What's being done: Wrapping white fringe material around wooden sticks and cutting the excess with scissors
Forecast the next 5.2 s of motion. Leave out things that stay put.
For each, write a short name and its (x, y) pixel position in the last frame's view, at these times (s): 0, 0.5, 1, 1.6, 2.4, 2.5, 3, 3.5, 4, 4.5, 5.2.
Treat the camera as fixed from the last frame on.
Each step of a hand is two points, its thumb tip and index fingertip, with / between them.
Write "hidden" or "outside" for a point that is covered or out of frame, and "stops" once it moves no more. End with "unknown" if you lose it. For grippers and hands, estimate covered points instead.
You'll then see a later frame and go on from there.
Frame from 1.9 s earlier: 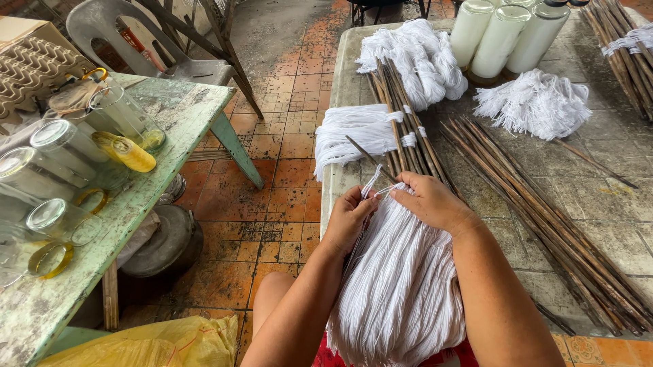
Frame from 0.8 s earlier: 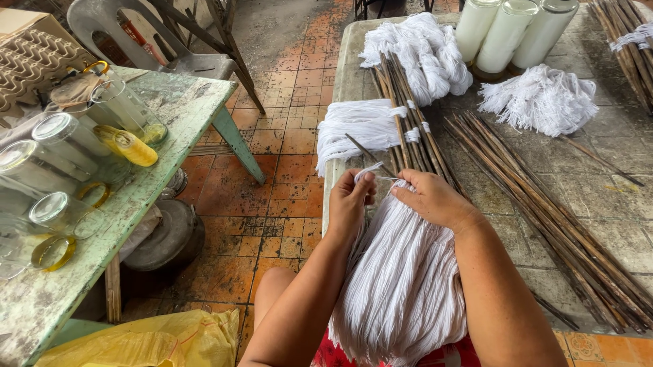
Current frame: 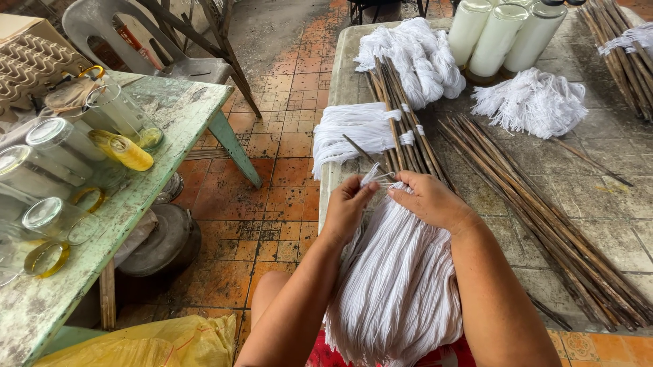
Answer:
left hand: (376, 183)/(373, 187) (386, 199)/(383, 194) (370, 183)/(370, 186) (375, 185)/(371, 189) (378, 199)/(373, 199) (378, 198)/(373, 197) (371, 183)/(369, 191) (385, 199)/(376, 199) (381, 197)/(374, 198) (388, 197)/(379, 196) (334, 223)/(341, 228)

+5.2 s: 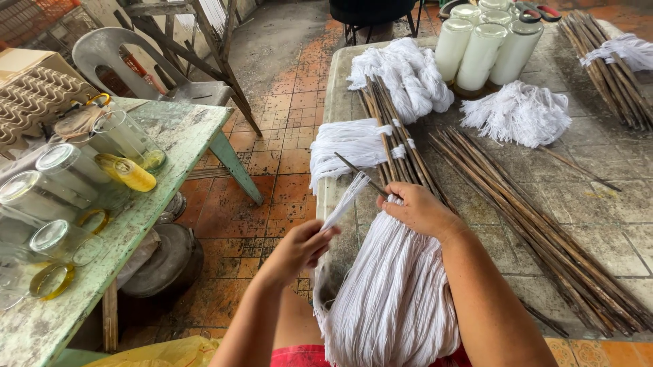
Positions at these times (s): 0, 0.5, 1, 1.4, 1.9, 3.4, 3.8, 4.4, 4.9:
left hand: (329, 235)/(336, 240) (282, 232)/(273, 238) (362, 186)/(360, 193) (358, 203)/(366, 202) (361, 200)/(359, 201) (359, 197)/(361, 201) (359, 197)/(358, 201) (362, 199)/(359, 202) (355, 198)/(355, 202)
right hand: (384, 209)/(380, 201) (378, 201)/(369, 177) (378, 194)/(365, 184) (366, 191)/(366, 191) (362, 192)/(364, 194) (364, 190)/(366, 193) (365, 194)/(370, 199) stops

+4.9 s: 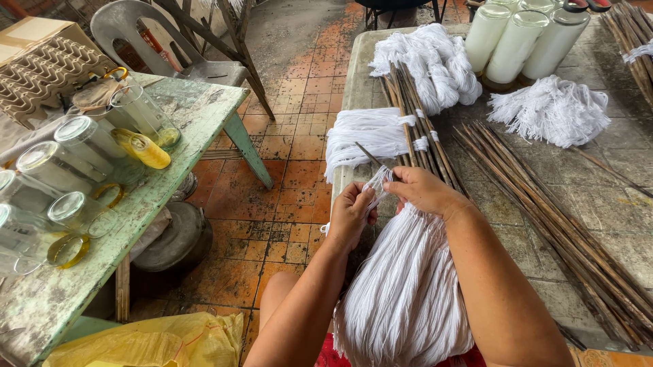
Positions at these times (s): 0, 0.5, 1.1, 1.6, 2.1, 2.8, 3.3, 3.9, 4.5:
thin wooden stick: (379, 162) (378, 162) (377, 163) (377, 164) (378, 164) (379, 163) (376, 163) (385, 150) (384, 152)
left hand: (372, 189)/(371, 193) (373, 188)/(372, 193) (377, 187)/(375, 194) (378, 189)/(376, 195) (373, 186)/(377, 194) (379, 199)/(376, 203) (282, 262)/(282, 273) (387, 173)/(385, 172) (371, 174)/(373, 179)
right hand: (384, 185)/(388, 190) (382, 183)/(391, 192) (384, 180)/(392, 191) (384, 183)/(385, 188) (385, 183)/(383, 187) (386, 190)/(381, 188) (388, 187)/(379, 177) (387, 170)/(389, 177) (386, 177)/(391, 179)

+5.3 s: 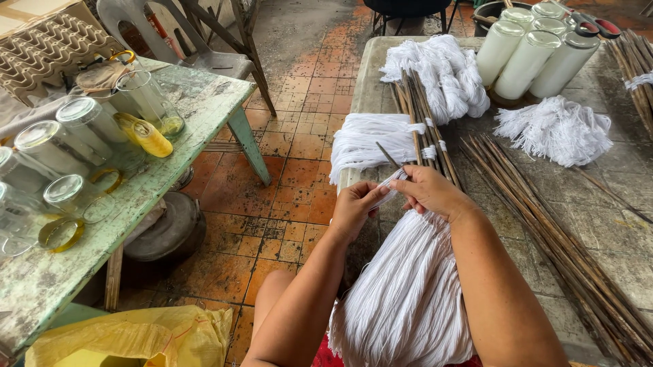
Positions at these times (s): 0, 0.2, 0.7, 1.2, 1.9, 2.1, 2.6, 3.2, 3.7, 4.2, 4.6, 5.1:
thin wooden stick: (393, 161) (392, 162) (392, 164) (393, 164) (393, 165) (393, 166) (393, 167) (386, 171) stops
left hand: (387, 188)/(383, 193) (380, 181)/(381, 190) (382, 186)/(379, 192) (384, 185)/(380, 196) (383, 184)/(380, 193) (383, 185)/(380, 194) (383, 185)/(381, 195) (380, 179)/(385, 191) (399, 205)/(394, 204) (403, 206)/(397, 206) (379, 196)/(374, 199) (399, 209)/(393, 205)
right hand: (392, 184)/(394, 187) (389, 185)/(395, 191) (389, 188)/(396, 192) (391, 185)/(393, 189) (389, 189)/(394, 192) (389, 188)/(394, 193) (388, 188)/(395, 193) (401, 196)/(392, 173) (406, 197)/(400, 199) (400, 201)/(393, 200) (410, 201)/(403, 203) (405, 203)/(397, 201)

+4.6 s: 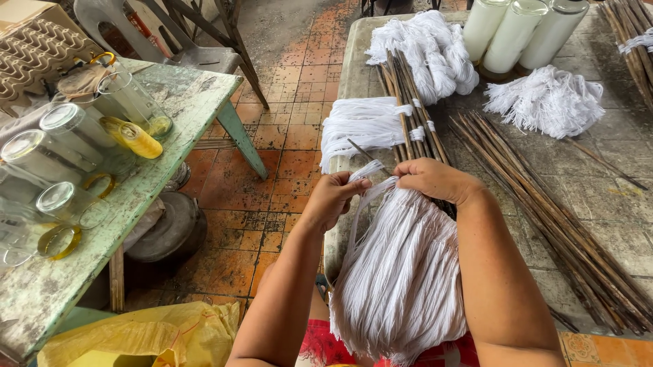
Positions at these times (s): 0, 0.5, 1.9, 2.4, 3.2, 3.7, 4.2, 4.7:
left hand: (368, 183)/(364, 187) (389, 194)/(383, 192) (386, 197)/(378, 193) (374, 183)/(370, 184) (384, 194)/(378, 190) (375, 183)/(373, 183) (363, 168)/(363, 174) (262, 247)/(267, 253)
right hand: (398, 186)/(392, 189) (394, 188)/(385, 187) (386, 197)/(379, 178) (383, 195)/(375, 176) (386, 198)/(373, 153) (388, 196)/(374, 153) (386, 195)/(373, 153) (389, 195)/(379, 168)

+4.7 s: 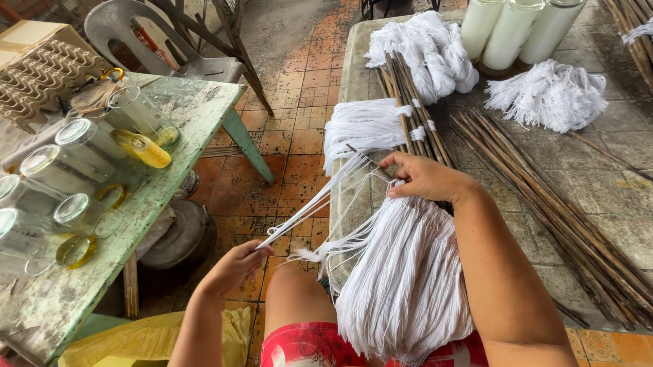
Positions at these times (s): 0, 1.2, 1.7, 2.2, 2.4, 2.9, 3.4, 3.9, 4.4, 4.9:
left hand: (267, 252)/(272, 257) (302, 183)/(301, 192) (353, 152)/(345, 148) (394, 194)/(390, 190) (390, 186)/(383, 191) (372, 171)/(375, 173) (374, 176)/(372, 183) (394, 195)/(388, 191) (361, 169)/(363, 169) (377, 186)/(374, 188)

